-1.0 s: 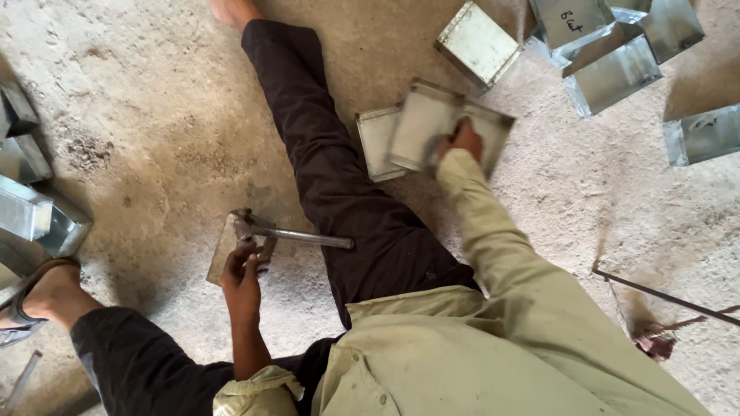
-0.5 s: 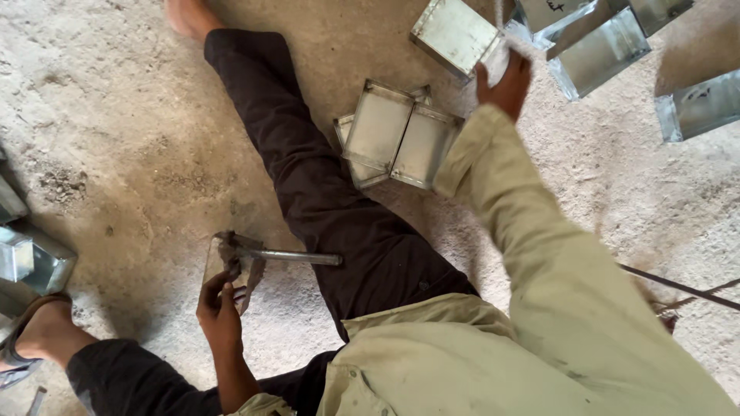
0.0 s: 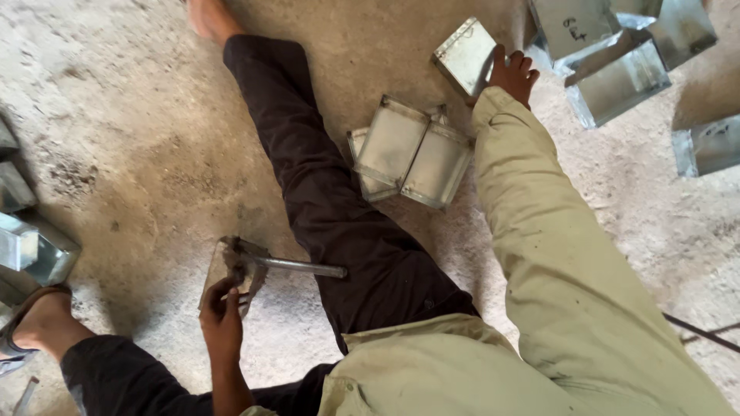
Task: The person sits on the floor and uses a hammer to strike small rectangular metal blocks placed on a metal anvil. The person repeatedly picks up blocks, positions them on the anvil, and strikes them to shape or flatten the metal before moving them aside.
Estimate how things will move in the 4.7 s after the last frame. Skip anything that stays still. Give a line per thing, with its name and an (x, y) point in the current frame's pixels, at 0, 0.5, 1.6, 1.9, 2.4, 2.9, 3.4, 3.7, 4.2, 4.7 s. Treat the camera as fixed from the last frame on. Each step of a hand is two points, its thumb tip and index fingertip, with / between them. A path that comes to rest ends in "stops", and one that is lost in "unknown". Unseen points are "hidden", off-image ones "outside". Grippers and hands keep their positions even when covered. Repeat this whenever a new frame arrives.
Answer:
metal tray with handwriting: (468, 55) (512, 142) (516, 153) (508, 158) (376, 153) stops
plain rectangular metal tray: (619, 83) (619, 83) (574, 160) (575, 163) (431, 130) (424, 141) stops
metal tray with handwriting: (575, 25) (575, 25) (575, 25) (575, 25) (575, 25) (528, 72) (498, 142) stops
plain rectangular metal tray: hidden hidden hidden hidden hidden (555, 50) (555, 50) (579, 97) (564, 138) (556, 131)
left hand: (231, 287)/(232, 275) (228, 270)/(230, 260) (228, 279)/(228, 269) (226, 283)/(227, 273) (232, 264)/(232, 253) (222, 268)/(221, 255) (226, 263)/(225, 252) (213, 277)/(214, 267) (228, 268)/(227, 258) (224, 295)/(223, 284)
right hand: (470, 104)/(501, 40) (562, 122)/(586, 104) (532, 168)/(533, 176) (519, 172)/(527, 178) (419, 140)/(427, 150) (508, 114)/(508, 125) (518, 87)/(553, 57) (568, 121)/(589, 123) (540, 104)/(576, 96) (537, 147)/(539, 144)

